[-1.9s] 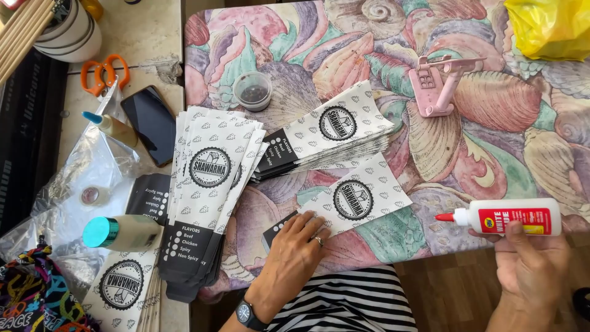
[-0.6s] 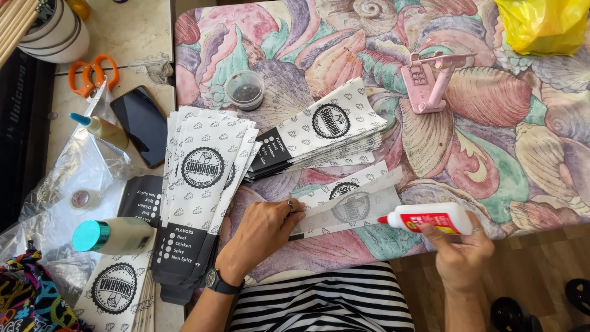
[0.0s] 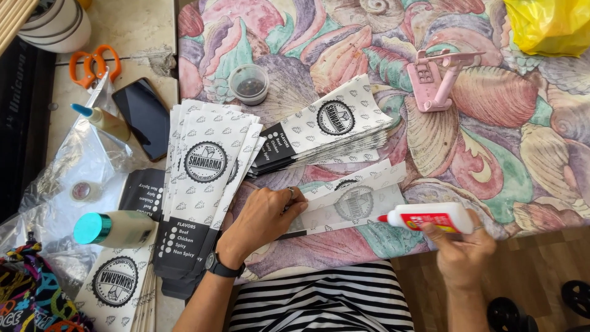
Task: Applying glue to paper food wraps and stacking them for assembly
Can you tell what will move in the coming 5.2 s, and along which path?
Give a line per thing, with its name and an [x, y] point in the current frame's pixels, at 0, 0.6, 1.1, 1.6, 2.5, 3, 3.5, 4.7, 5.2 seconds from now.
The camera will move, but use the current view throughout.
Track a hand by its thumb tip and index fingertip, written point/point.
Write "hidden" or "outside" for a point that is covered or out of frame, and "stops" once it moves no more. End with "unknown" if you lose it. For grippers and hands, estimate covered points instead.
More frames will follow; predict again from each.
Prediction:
white glue bottle with red nozzle: [430, 219] [304, 233] [462, 200] [457, 200] stops
printed shawarma paper wrap: [343, 205] [341, 202] [338, 204] [337, 206] [337, 203] [337, 203] [336, 206] [346, 249] [200, 182]
printed shawarma paper wrap: [323, 124] [323, 124] [323, 124] [323, 124] [323, 124] [323, 124] [323, 124] [323, 124] [330, 135]
left hand: [304, 204]/[295, 208] [302, 199]/[296, 203] [311, 233]/[311, 223] [282, 246]/[291, 234] [289, 245]/[302, 233] [298, 241]/[304, 235] [326, 223]/[326, 189] [336, 273]/[329, 264] [180, 211]/[179, 205]
right hand: [426, 224]/[438, 216] [299, 245]/[306, 226] [468, 192]/[487, 186] [385, 225]/[380, 219] [358, 220]/[359, 214] [369, 211]/[360, 193] [339, 223]/[334, 182] [402, 173]/[406, 140] [351, 152]/[340, 145]

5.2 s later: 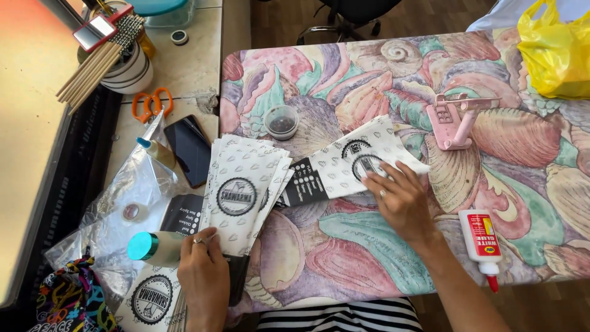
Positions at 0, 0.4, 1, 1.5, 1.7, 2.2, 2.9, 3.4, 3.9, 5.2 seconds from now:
white glue bottle with red nozzle: [481, 240] [481, 240] [541, 256] [543, 278] [539, 278] [531, 277] [498, 263] [412, 265] [340, 267] [475, 233]
printed shawarma paper wrap: [353, 172] [368, 236] stops
left hand: [214, 237]/[213, 231] [314, 263]/[322, 245] [324, 260]/[339, 243] [333, 255]/[331, 258] [339, 265]/[342, 247] [333, 268]/[345, 258] [335, 246]/[331, 254] [330, 238]/[319, 243] [331, 233]/[325, 238] [340, 294]/[315, 245]
right hand: [373, 188]/[363, 181] [405, 269]/[410, 246] [526, 265]/[539, 253] [533, 286]/[547, 283] [525, 285]/[543, 272] [524, 287]/[543, 273] [490, 269]/[512, 262] [405, 276]/[413, 266] [332, 280]/[342, 271] [414, 278]/[436, 233]

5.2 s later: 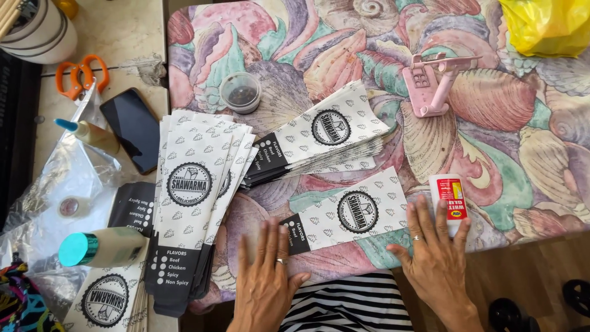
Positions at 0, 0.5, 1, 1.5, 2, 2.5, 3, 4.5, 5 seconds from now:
white glue bottle with red nozzle: [449, 198] [449, 198] [449, 198] [449, 198] [462, 205] [414, 229] [463, 220] [452, 206] [452, 206]
printed shawarma paper wrap: [344, 215] [337, 218] [344, 273] [175, 200] stops
printed shawarma paper wrap: [319, 134] [319, 134] [319, 134] [340, 198] [344, 207] [347, 211] [348, 212] [344, 209] [341, 219]
left hand: [314, 273]/[284, 226] [354, 279]/[329, 223] [317, 278]/[319, 280] [194, 216]/[174, 203] [313, 239]/[315, 222] [307, 222]/[297, 241] [306, 222]/[302, 231] [320, 236]/[311, 226] [324, 255]/[325, 232]
right hand: [388, 251]/[411, 204] [356, 217]/[345, 186] [366, 161]/[363, 141] [356, 216]/[350, 209] [450, 217]/[457, 211] [399, 237]/[409, 225] [448, 223]/[467, 219] [321, 284]/[327, 231] [400, 230]/[420, 192]

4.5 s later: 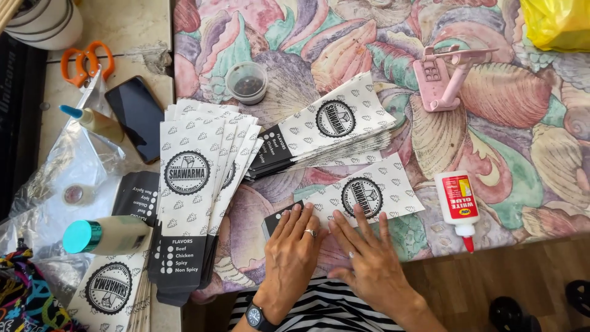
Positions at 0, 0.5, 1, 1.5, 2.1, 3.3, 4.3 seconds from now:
white glue bottle with red nozzle: [458, 202] [458, 202] [458, 202] [458, 202] [505, 226] [385, 236] [457, 202]
printed shawarma paper wrap: [348, 202] [345, 211] [355, 272] [200, 190] stops
printed shawarma paper wrap: [323, 125] [323, 125] [320, 125] [350, 209] stops
left hand: [324, 228]/[316, 218] [328, 247]/[329, 225] [324, 285]/[320, 279] [195, 209]/[173, 187] [319, 238]/[324, 223] [309, 207]/[293, 220] [324, 237]/[324, 216]
right hand: [324, 276]/[331, 223] [405, 224]/[427, 186] [338, 154]/[329, 133] [402, 224]/[397, 214] [498, 240]/[504, 231] [378, 246]/[384, 235] [433, 214]/[437, 204]

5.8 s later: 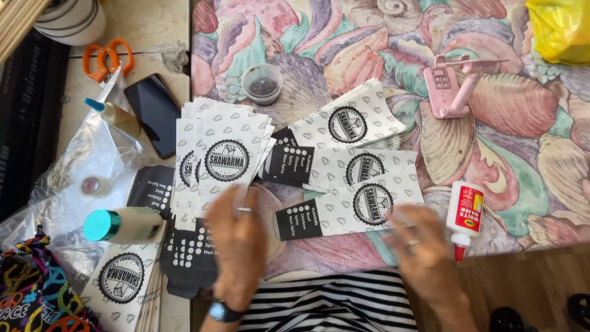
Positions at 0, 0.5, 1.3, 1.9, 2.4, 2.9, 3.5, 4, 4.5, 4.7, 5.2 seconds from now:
white glue bottle with red nozzle: [466, 212] [496, 231] [482, 231] [385, 238] [398, 227] [472, 220] stops
left hand: [254, 192]/[258, 196] [329, 237]/[334, 223] [321, 217]/[303, 225] [321, 213]/[315, 215] [330, 227]/[321, 222] [328, 244]/[336, 237] [317, 246]/[325, 238] [294, 241]/[307, 234] [298, 240]/[303, 235] [295, 240]/[301, 235] [291, 247]/[313, 235]
right hand: [386, 236]/[389, 217] [484, 240]/[498, 224] [477, 234]/[496, 227] [381, 247]/[391, 236] [404, 237]/[423, 205] [390, 235]/[392, 213] [379, 245]/[379, 220] [369, 236]/[367, 227] [369, 233]/[367, 226] [372, 230]/[373, 228] [326, 279]/[335, 227]

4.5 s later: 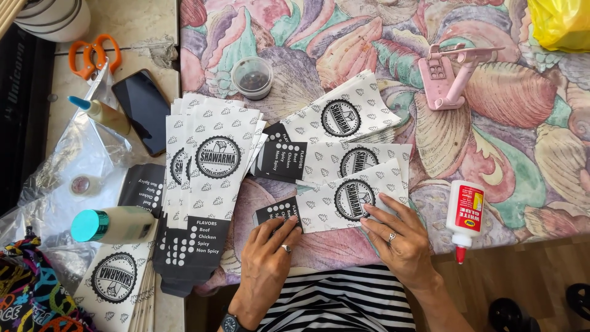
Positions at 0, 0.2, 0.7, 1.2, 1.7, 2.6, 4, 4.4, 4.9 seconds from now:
white glue bottle with red nozzle: [466, 212] [466, 212] [466, 212] [466, 212] [466, 212] [466, 212] [421, 231] [477, 224] [386, 234]
printed shawarma paper wrap: [340, 203] [341, 203] [340, 203] [341, 222] [335, 228] [335, 252] [207, 170] stops
printed shawarma paper wrap: [343, 161] [343, 161] [343, 161] [343, 161] [343, 161] [363, 163] [358, 213] [353, 211] [347, 211]
left hand: [291, 235]/[297, 230] [289, 234]/[295, 229] [285, 242]/[307, 229] [289, 254]/[306, 244] [296, 251]/[285, 213] [292, 267]/[295, 263] [311, 216]/[306, 222] [308, 212]/[298, 221] [309, 207]/[302, 216]
right hand: [364, 227]/[362, 219] [367, 223]/[367, 221] [320, 273]/[329, 221] [355, 230]/[358, 197] [347, 247]/[371, 193] [389, 194]/[391, 163] [417, 239]/[431, 225] [475, 230]/[495, 223] [386, 243]/[397, 233]

